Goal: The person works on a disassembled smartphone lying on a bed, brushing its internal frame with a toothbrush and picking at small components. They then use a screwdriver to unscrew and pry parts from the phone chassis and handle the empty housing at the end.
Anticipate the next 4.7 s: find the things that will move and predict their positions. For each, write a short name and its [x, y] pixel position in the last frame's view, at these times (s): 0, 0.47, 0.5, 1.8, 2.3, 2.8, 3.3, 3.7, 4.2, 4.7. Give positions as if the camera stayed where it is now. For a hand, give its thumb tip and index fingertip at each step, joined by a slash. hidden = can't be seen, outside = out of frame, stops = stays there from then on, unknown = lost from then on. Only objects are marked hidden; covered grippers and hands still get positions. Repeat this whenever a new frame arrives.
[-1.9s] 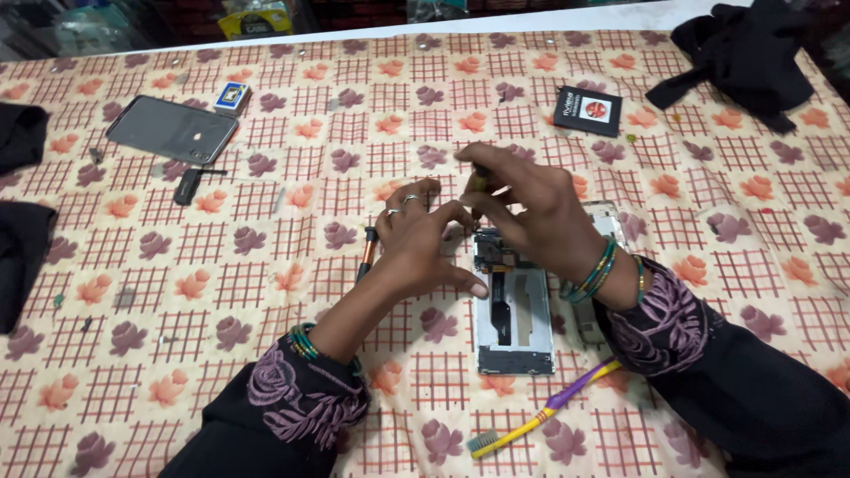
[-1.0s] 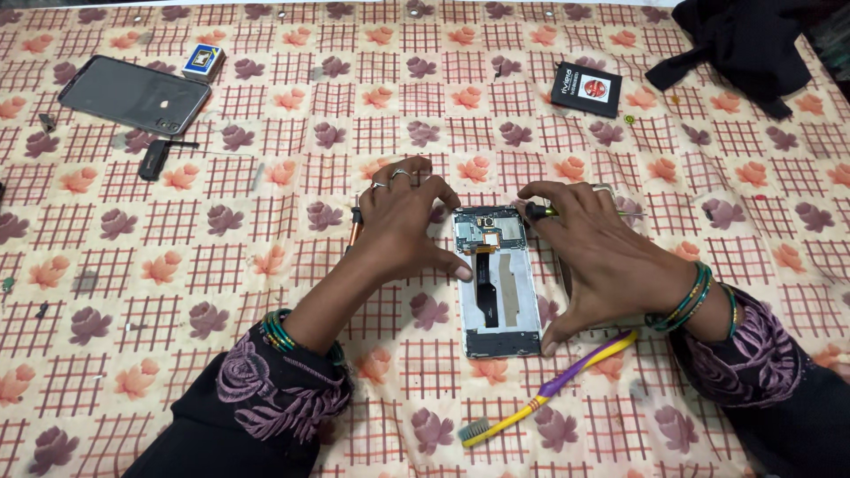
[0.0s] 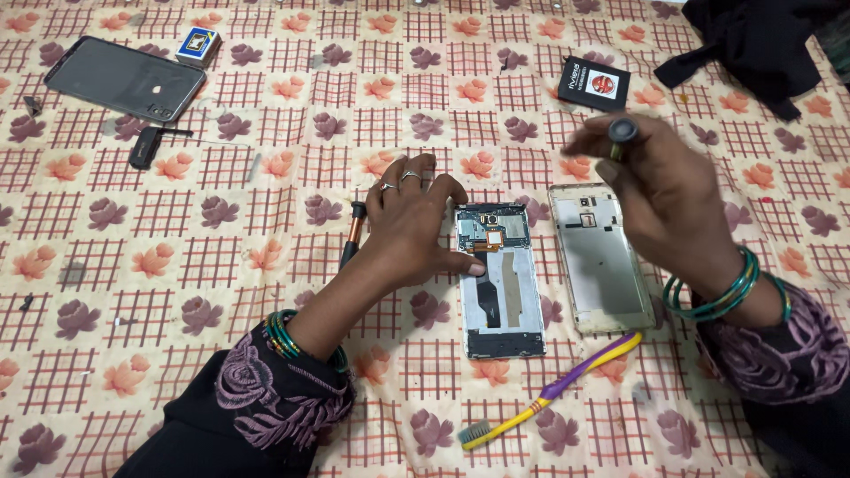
green and black screwdriver: [619, 141] [554, 152] [553, 153] [516, 172] [566, 153] [561, 156] [537, 165] [531, 166] [602, 130] [618, 153]
left hand: [475, 279]/[460, 201] [475, 279]/[459, 201] [475, 279]/[459, 201] [477, 278]/[460, 198] [474, 277]/[460, 197] [475, 277]/[460, 199] [476, 279]/[461, 200] [474, 278]/[461, 199] [474, 277]/[458, 200] [468, 280]/[457, 183]
right hand: [603, 161]/[590, 131] [558, 155]/[583, 92] [555, 158]/[576, 99] [507, 187]/[517, 133] [563, 158]/[589, 100] [556, 163]/[583, 104] [541, 178]/[544, 114] [513, 174]/[518, 111] [600, 135]/[676, 41] [616, 157]/[632, 82]

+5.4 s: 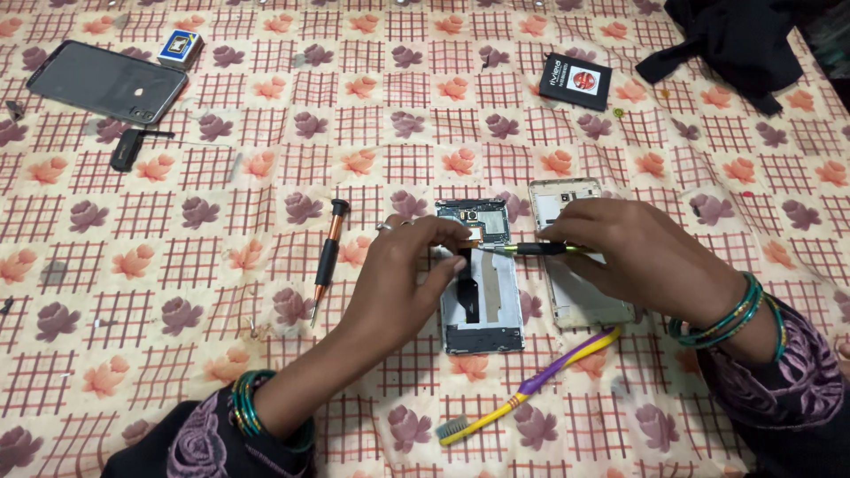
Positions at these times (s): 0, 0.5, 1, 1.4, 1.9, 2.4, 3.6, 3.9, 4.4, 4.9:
green and black screwdriver: [538, 248] [520, 250] [520, 250] [521, 251] [529, 251] [527, 252] [520, 235] [510, 237] stops
left hand: [461, 263]/[463, 238] [449, 257]/[437, 238] [459, 262]/[464, 251] [462, 280]/[461, 270] [460, 283]/[461, 269] [455, 279]/[451, 237] [459, 276]/[458, 249] stops
right hand: [560, 264]/[544, 237] [552, 270]/[528, 241] [549, 264]/[529, 242] [551, 268]/[533, 245] [552, 268]/[541, 243] [558, 270]/[538, 243] [553, 248]/[539, 227] [545, 255]/[526, 230] stops

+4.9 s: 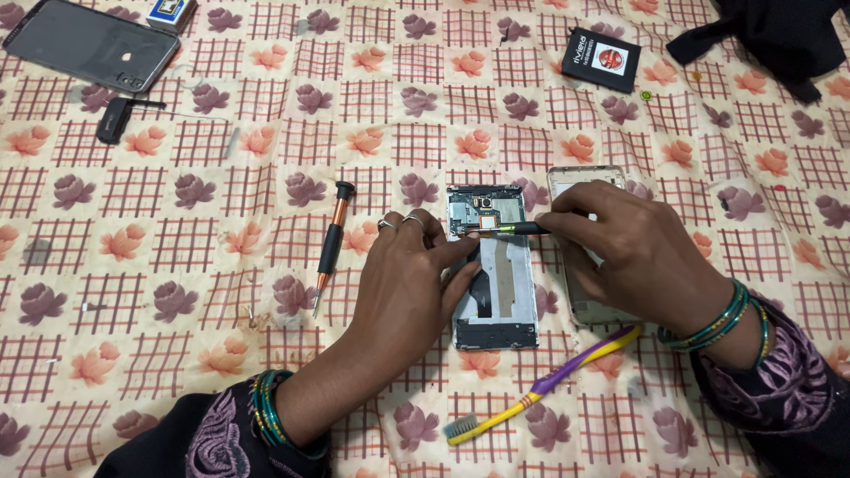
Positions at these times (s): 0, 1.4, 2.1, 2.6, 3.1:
green and black screwdriver: [529, 228] [675, 189] [695, 209] stops
empty phone back housing: [598, 247] [598, 247] [598, 247] [595, 250] [506, 229]
left hand: [470, 269]/[471, 238] [475, 268]/[475, 227] [458, 242]/[449, 197] [434, 213]/[430, 186] [529, 179]/[503, 176]
right hand: [563, 246]/[545, 224] [663, 226]/[668, 210] [678, 276]/[678, 253] [593, 339]/[590, 328] [557, 376]/[571, 330]

